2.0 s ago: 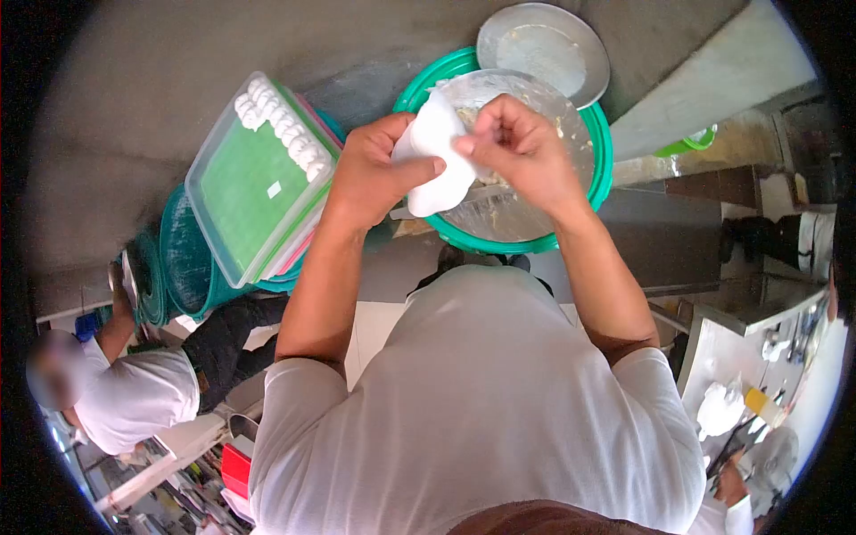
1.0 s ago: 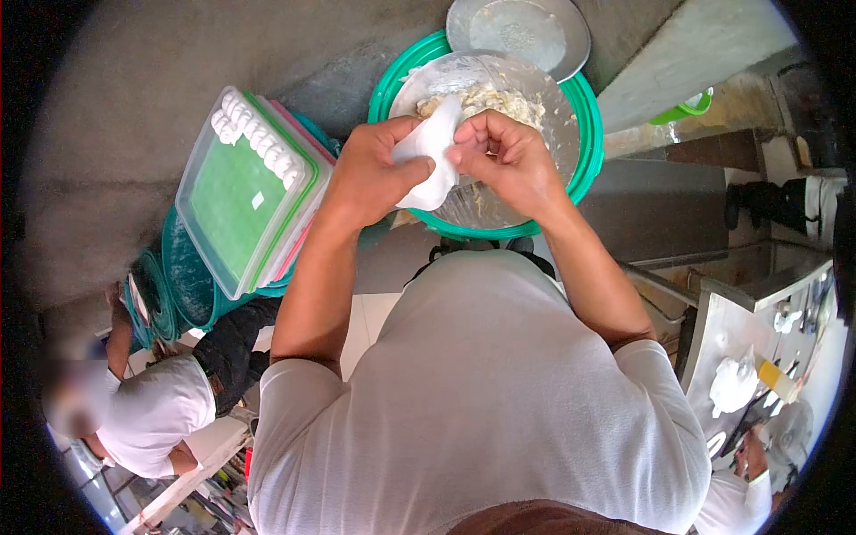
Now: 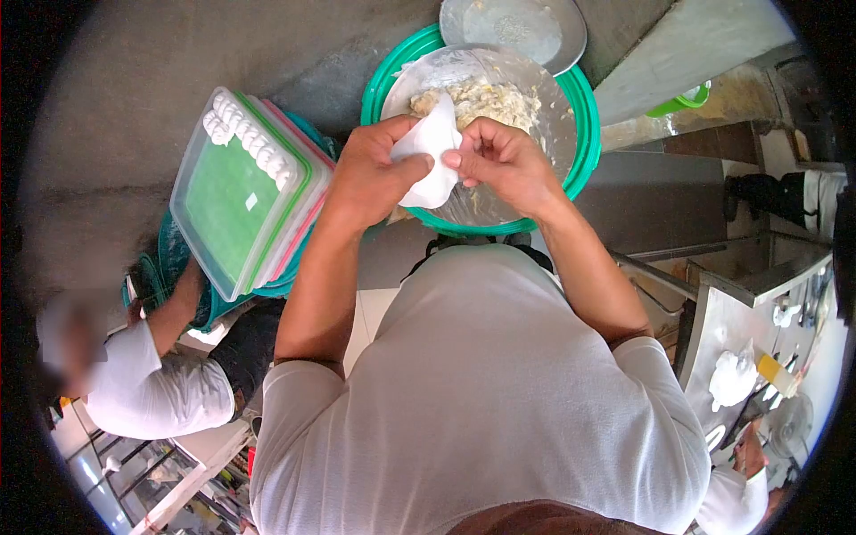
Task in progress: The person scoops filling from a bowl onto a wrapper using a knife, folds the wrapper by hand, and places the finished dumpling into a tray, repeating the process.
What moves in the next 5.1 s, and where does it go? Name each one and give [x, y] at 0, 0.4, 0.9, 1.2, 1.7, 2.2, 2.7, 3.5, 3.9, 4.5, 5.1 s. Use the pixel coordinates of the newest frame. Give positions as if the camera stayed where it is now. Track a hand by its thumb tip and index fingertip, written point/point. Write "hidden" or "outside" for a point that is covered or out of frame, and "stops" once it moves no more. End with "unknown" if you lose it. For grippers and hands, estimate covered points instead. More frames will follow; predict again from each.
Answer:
metal knife: [420, 192] [420, 192] [420, 192] [420, 192] [420, 192] [466, 162] [486, 180] [489, 184] [483, 168] [541, 212] [542, 215]
stack of white dumpling wrappers: [428, 152] [433, 161] [398, 162] [231, 173] [246, 201] stops
white dumpling wrapper: hidden hidden [481, 160] [523, 133] [584, 146] [598, 192] [575, 208] [561, 209] [562, 208] [576, 213] [576, 207]
left hand: [429, 159]/[437, 136] [428, 172]/[439, 144] [373, 171]/[383, 138] [224, 186]/[215, 157] [359, 179]/[351, 157] [428, 190]/[447, 160] [449, 194]/[470, 178] [461, 197]/[473, 183] [445, 187]/[460, 170] [484, 225]/[513, 206] [473, 214]/[501, 202]
right hand: [450, 152]/[461, 153] [456, 155]/[465, 150] [482, 139]/[469, 126] [538, 109]/[522, 102] [613, 124]/[586, 113] [628, 172]/[605, 168] [600, 185]/[578, 184] [584, 185]/[562, 181] [586, 184]/[565, 181] [610, 191]/[581, 185] [616, 180]/[583, 175]

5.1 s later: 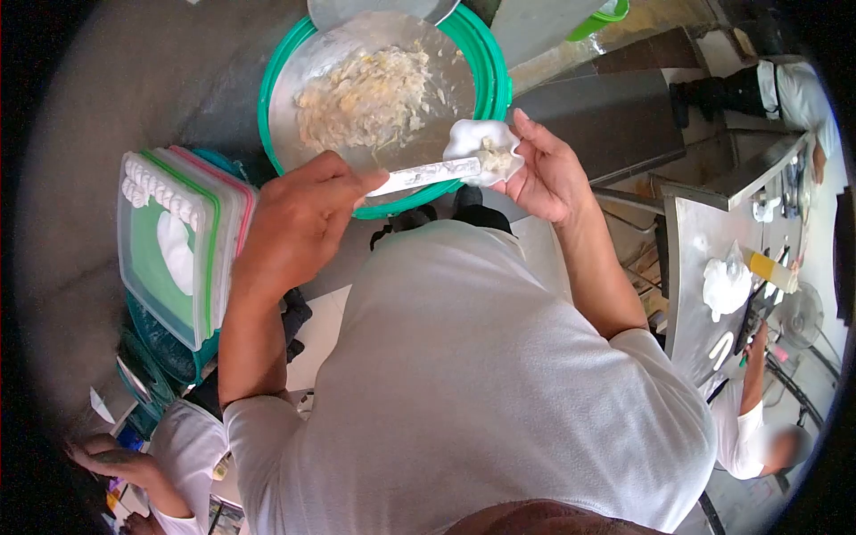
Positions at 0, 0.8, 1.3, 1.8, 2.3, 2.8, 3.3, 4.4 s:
metal knife: [417, 177] [353, 157] [291, 192] stops
white dumpling wrapper: [483, 151] [464, 147] [392, 132] [361, 184] [360, 189] [352, 213] [372, 212] [390, 189]
left hand: [357, 197]/[383, 174] [315, 182]/[328, 163] [362, 140]/[377, 115] [413, 205]/[371, 133] [405, 206]/[383, 147] [410, 224]/[373, 153] [420, 225]/[393, 172] [418, 209]/[405, 154]
right hand: [521, 109]/[481, 115] [484, 117]/[459, 117] [417, 171]/[400, 113] [403, 191]/[403, 92] [422, 172]/[412, 137] [424, 192]/[412, 174] [424, 191]/[414, 169] [439, 191]/[434, 168]

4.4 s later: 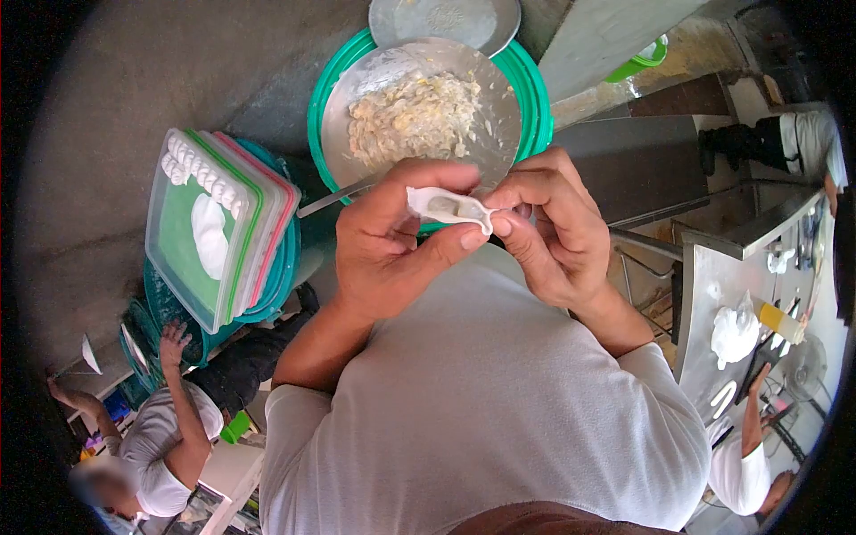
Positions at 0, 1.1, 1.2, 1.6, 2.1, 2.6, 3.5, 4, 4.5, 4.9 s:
white dumpling wrapper: [452, 210] [490, 202] [491, 197] [504, 201] [519, 195] [546, 188] [418, 174] [373, 186] [363, 183] [346, 177]
left hand: [474, 231]/[469, 181] [484, 215]/[482, 176] [481, 204]/[476, 166] [488, 202]/[487, 169] [505, 191]/[504, 168] [532, 180]/[533, 163] [403, 176]/[422, 135] [373, 202]/[374, 155] [371, 199]/[358, 151] [354, 187]/[334, 150]
right hand: [494, 218]/[495, 197] [512, 196]/[517, 177] [511, 199]/[514, 183] [518, 196]/[524, 180] [534, 187]/[537, 174] [554, 176]/[553, 160] [449, 164]/[454, 159] [384, 165]/[401, 184] [371, 158]/[388, 177] [355, 151]/[375, 164]

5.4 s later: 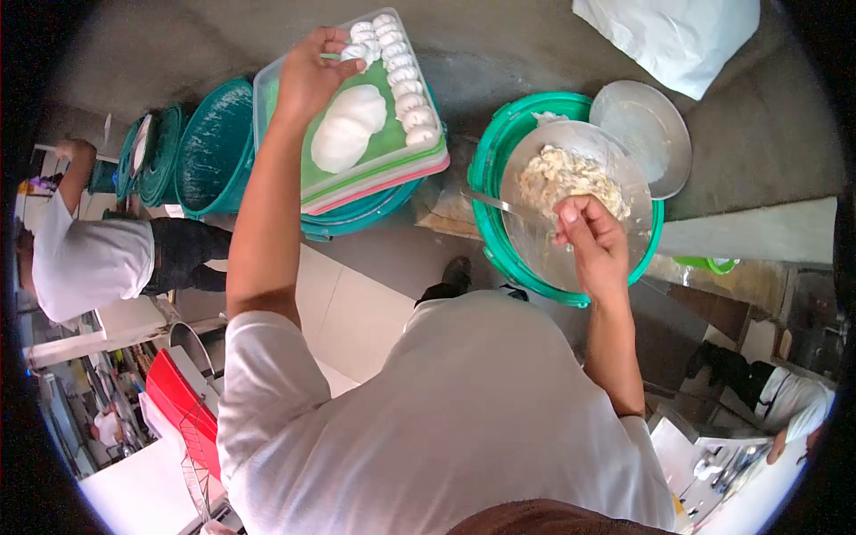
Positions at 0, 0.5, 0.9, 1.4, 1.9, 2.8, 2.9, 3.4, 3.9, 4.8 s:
stack of white dumpling wrappers: [348, 128] [348, 128] [348, 128] [348, 128] [376, 126] [552, 192] [555, 195] [549, 202] [539, 194] [354, 121]
left hand: [360, 57]/[349, 39] [366, 63]/[371, 44] [378, 68]/[353, 52] [338, 102]/[322, 85] [371, 103]/[360, 92] [563, 194]/[572, 169] [568, 200]/[576, 178] [561, 203]/[571, 188] [542, 186]/[553, 170] [308, 103]/[302, 84]
right hand: [567, 206]/[558, 210] [558, 216]/[554, 220] [549, 215]/[545, 219] [548, 218]/[545, 222] [493, 179]/[505, 129] [599, 187]/[606, 173] [589, 204]/[593, 187] [581, 208]/[579, 191] [577, 206]/[581, 189] [612, 185]/[602, 162]

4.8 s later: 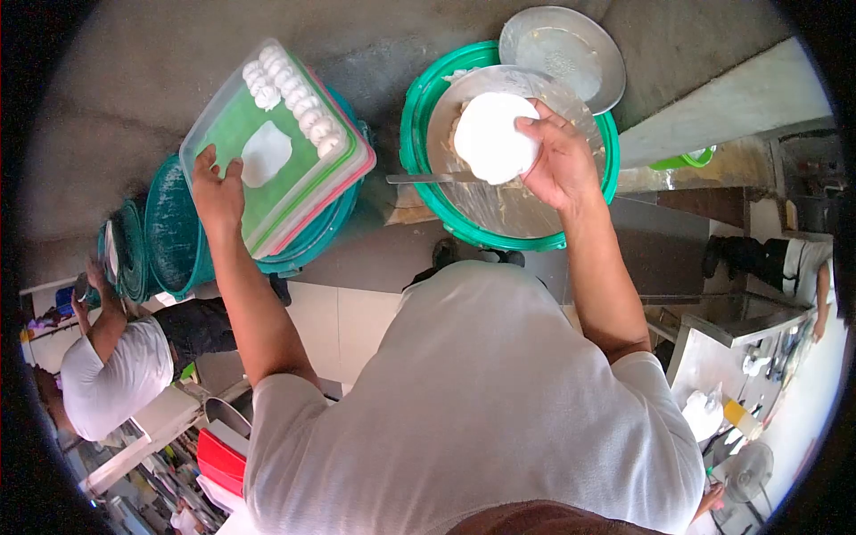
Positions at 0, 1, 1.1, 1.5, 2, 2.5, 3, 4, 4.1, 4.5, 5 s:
metal knife: [439, 178] [439, 178] [439, 178] [439, 178] [439, 178] [473, 170] [520, 188] [554, 236] [552, 237] [523, 233] [569, 241]
white dumpling wrapper: [496, 136] [476, 153] [477, 146] [489, 146] [543, 153] [604, 180] [625, 219] [585, 232] [584, 233] [580, 235] [592, 244]
white dumpling wrapper: hidden hidden hidden [438, 137] [274, 141] [282, 143] stops
left hand: [224, 159]/[214, 144] [465, 144]/[476, 135] [450, 135]/[462, 124] [406, 125]/[417, 105] [239, 138]/[238, 126] [444, 185]/[456, 164] [482, 205]/[496, 184] [506, 241]/[528, 227] [504, 238]/[527, 226] [490, 229]/[508, 215] [523, 239]/[550, 231]
right hand: [527, 115]/[509, 96] [486, 145]/[484, 138] [500, 141]/[494, 133] [508, 139]/[481, 128] [563, 138]/[546, 131] [628, 174]/[610, 160] [657, 210]/[636, 202] [610, 216]/[590, 209] [610, 216]/[590, 209] [611, 221]/[591, 211] [626, 223]/[600, 219]

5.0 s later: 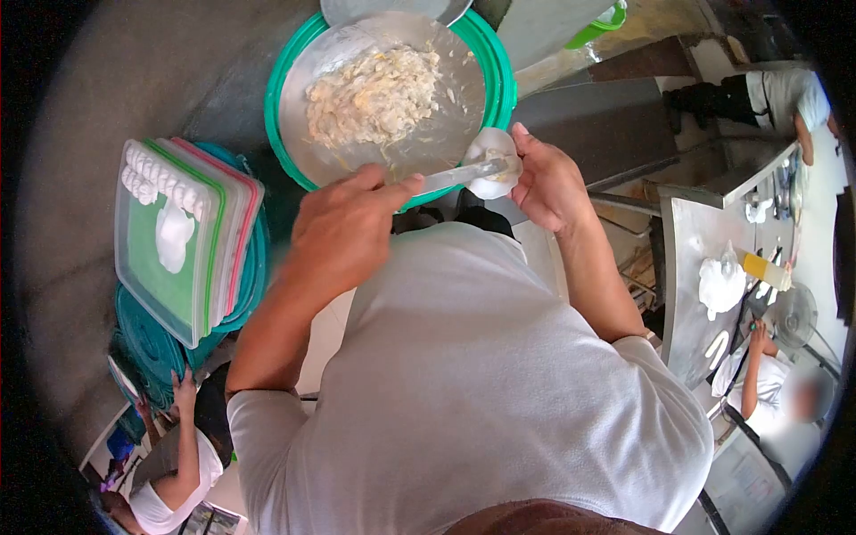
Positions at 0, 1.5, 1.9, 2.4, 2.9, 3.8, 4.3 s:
white dumpling wrapper: [492, 163] [388, 139] [339, 189] [330, 213] [315, 244] [235, 260] [262, 232]
left hand: [391, 203]/[419, 178] [366, 181]/[371, 134] [393, 199]/[354, 146] [382, 227]/[343, 160] [370, 259]/[333, 205] [266, 274]/[231, 235] [281, 244]/[246, 211]
right hand: [521, 122]/[490, 131] [421, 168]/[414, 110] [404, 199]/[391, 125] [405, 193]/[396, 170] [358, 222]/[340, 206] [238, 252]/[236, 230] [289, 226]/[266, 205]

